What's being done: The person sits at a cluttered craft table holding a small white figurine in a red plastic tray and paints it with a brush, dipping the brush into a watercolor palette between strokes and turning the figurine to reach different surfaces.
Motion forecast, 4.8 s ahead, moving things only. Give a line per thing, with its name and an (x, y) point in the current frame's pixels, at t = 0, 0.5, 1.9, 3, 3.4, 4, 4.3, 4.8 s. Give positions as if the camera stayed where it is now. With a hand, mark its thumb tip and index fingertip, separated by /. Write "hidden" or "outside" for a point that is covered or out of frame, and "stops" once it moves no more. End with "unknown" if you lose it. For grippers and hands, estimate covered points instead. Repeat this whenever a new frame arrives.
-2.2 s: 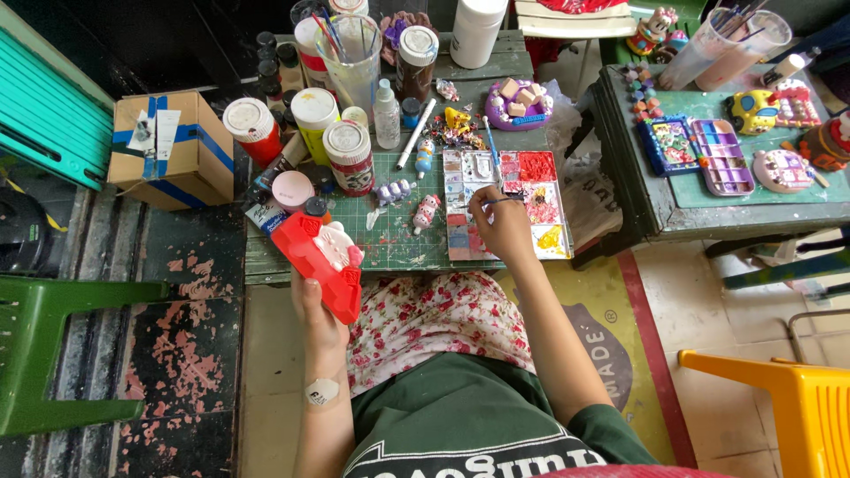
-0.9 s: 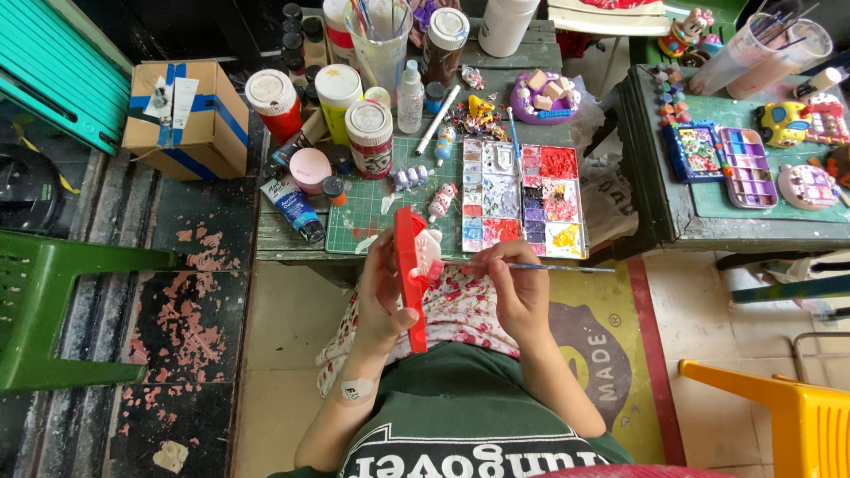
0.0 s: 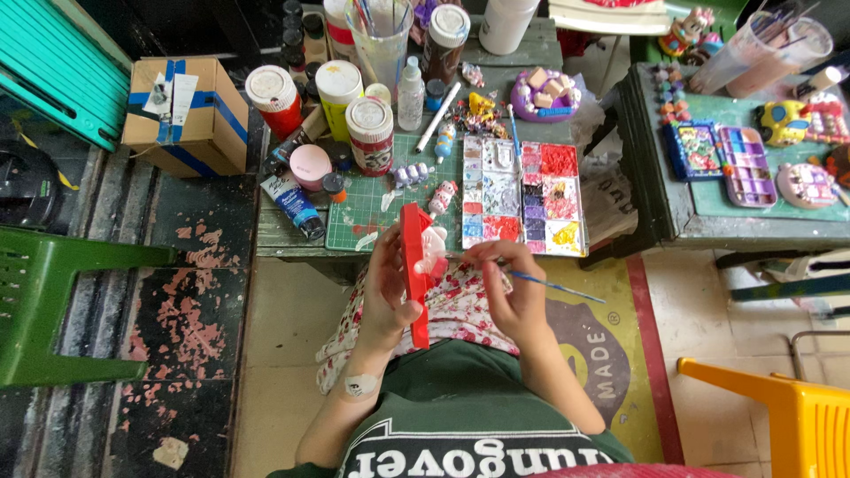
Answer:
red tray with white figurine: (420, 271) (412, 265) (393, 273) (406, 289) stops
thin blue paintbrush: (525, 278) (521, 272) (521, 283) (515, 300) (515, 301) (513, 298) stops
left hand: (414, 305)/(402, 223) (410, 297)/(396, 220) (393, 316)/(386, 256) (426, 341)/(405, 267) stops
right hand: (488, 262)/(487, 254) (469, 266)/(472, 260) (480, 275)/(486, 271) (466, 283)/(477, 283) (468, 282)/(479, 283) (470, 279)/(478, 280) stops

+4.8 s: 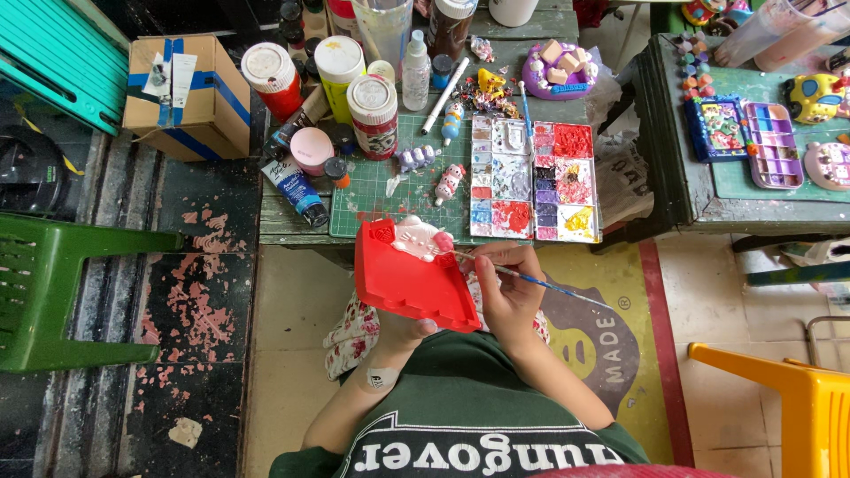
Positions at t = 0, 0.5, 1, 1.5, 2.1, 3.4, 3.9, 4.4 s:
red tray with white figurine: (414, 275) (410, 275) (405, 274) (331, 238) (353, 233) (424, 268) stops
thin blue paintbrush: (526, 278) (527, 275) (530, 270) (548, 201) (526, 172) (536, 276) (529, 269) (539, 272)
left hand: (429, 327)/(409, 255) (425, 328)/(408, 257) (417, 327)/(403, 252) (311, 273)/(323, 220) (337, 271)/(349, 216) (451, 322)/(433, 249) (451, 318)/(421, 234) (450, 325)/(428, 251)
right hand: (482, 259)/(490, 261) (483, 258)/(492, 261) (482, 253)/(489, 254) (511, 196)/(519, 195) (496, 170)/(502, 173) (476, 262)/(485, 255) (474, 256)/(482, 247) (480, 255)/(490, 247)

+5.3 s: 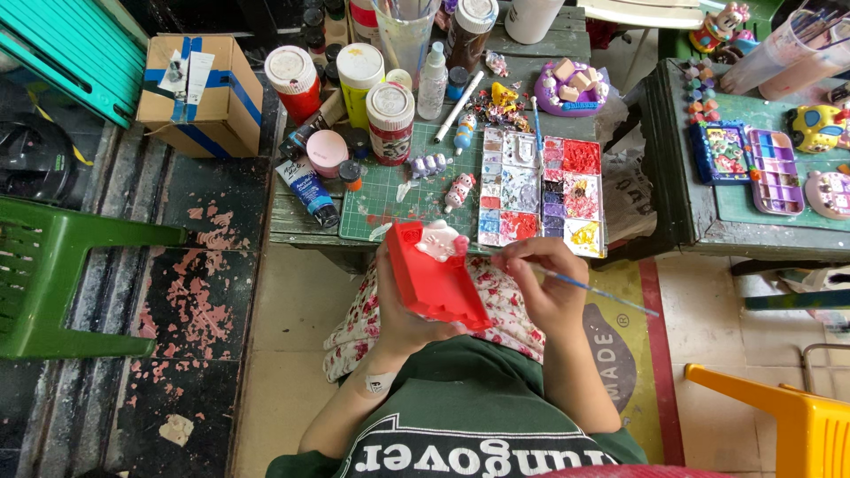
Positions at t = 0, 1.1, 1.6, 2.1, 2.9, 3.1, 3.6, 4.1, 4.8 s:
thin blue paintbrush: (571, 281) (546, 233) (544, 237) (547, 235) (556, 222) (552, 226) (554, 260) (527, 242) (466, 215)
left hand: (460, 329)/(407, 233) (443, 321)/(412, 224) (444, 321)/(409, 222) (441, 319)/(410, 219) (425, 317)/(417, 225) (427, 319)/(417, 224) (429, 311)/(409, 221) (432, 317)/(415, 222) (431, 308)/(411, 223)
right hand: (512, 260)/(517, 253) (483, 240)/(489, 242) (480, 239)/(486, 241) (485, 232)/(491, 236) (495, 226)/(498, 231) (492, 229)/(495, 234) (501, 248)/(503, 242) (477, 245)/(482, 250) (437, 245)/(452, 238)

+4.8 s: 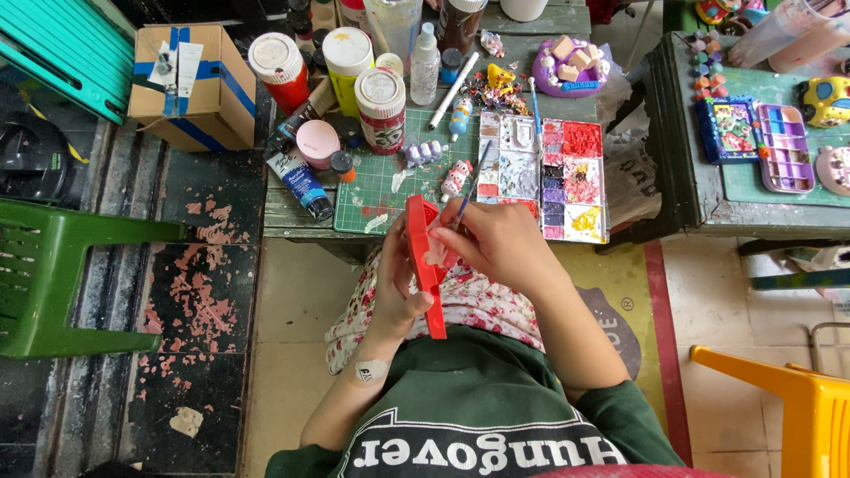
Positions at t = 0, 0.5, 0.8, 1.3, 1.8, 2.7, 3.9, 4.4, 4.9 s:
red tray with white figurine: (425, 260) (420, 260) (410, 263) (412, 264) (412, 264) (382, 232) (398, 247) (403, 249) (403, 251)
thin blue paintbrush: (464, 203) (534, 176) (524, 185) (525, 191) (526, 191) (571, 186) (552, 218) (543, 270) (537, 273)
left hand: (429, 299)/(408, 213) (411, 293)/(415, 212) (386, 284)/(421, 220) (381, 282)/(418, 232) (386, 284)/(421, 223) (332, 229)/(400, 203) (335, 227)/(409, 212) (339, 235)/(417, 220) (338, 243)/(412, 221)
right hand: (434, 235)/(449, 228) (486, 201)/(489, 211) (484, 208)/(488, 218) (481, 214)/(488, 225) (478, 215)/(486, 224) (541, 188)/(545, 188) (525, 209)/(532, 209) (486, 275)/(489, 273) (482, 279)/(483, 277)

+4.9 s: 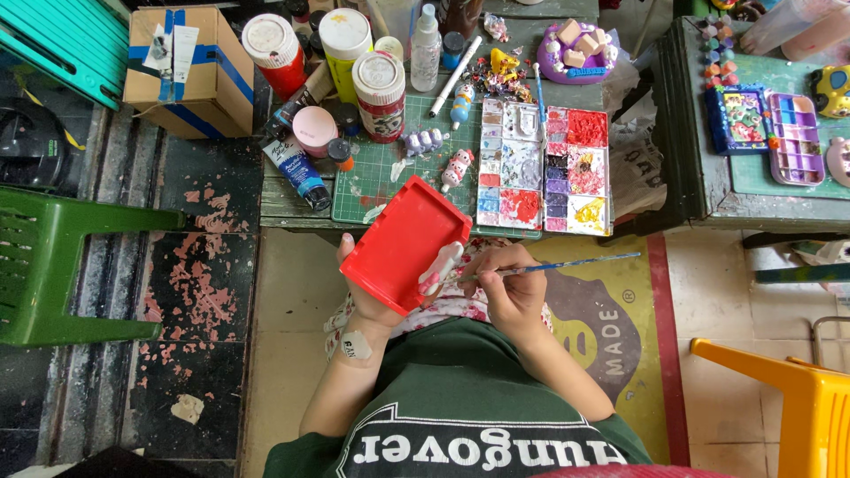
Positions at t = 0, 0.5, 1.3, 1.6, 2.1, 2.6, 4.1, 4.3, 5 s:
thin blue paintbrush: (542, 267) (543, 268) (549, 256) (547, 255) (566, 246) (554, 255) (541, 273) stops
left hand: (339, 235)/(414, 213) (338, 238)/(407, 214) (339, 232)/(421, 213) (341, 235)/(414, 212) (337, 235)/(412, 205) (343, 241)/(415, 208) (368, 295)/(421, 216) (368, 293)/(421, 218) (359, 293)/(417, 221)
right hand: (486, 273)/(487, 271) (486, 271)/(487, 269) (499, 254)/(500, 254) (498, 252)/(500, 252) (512, 241)/(513, 243) (496, 250)/(499, 252) (483, 264)/(483, 262) stops

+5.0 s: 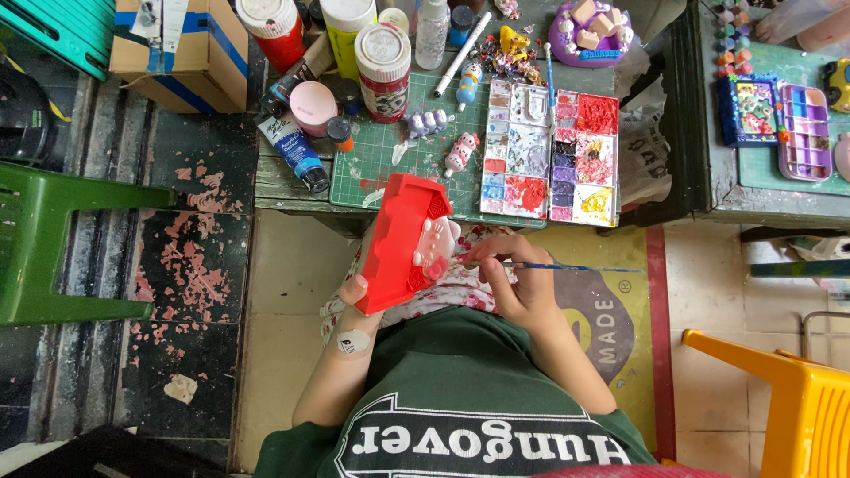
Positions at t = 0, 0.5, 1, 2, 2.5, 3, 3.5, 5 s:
red tray with white figurine: (405, 242) (387, 230) (377, 211) (406, 221) (418, 242) stops
thin blue paintbrush: (545, 266) (586, 198) (546, 143) (578, 162) (545, 219) (548, 225) (546, 229) (572, 218)
left hand: (360, 281)/(420, 207) (341, 256)/(380, 213) (339, 234)/(374, 206) (396, 276)/(383, 181) (414, 298)/(402, 195) (424, 301)/(412, 201) (426, 300)/(413, 202) (413, 295)/(407, 200)
right hand: (488, 255)/(485, 254) (550, 181)/(542, 181) (516, 145)/(525, 144) (530, 150)/(526, 147) (490, 222)/(490, 220) (488, 225)/(490, 225) (483, 229)/(486, 229) (510, 216)/(511, 214)

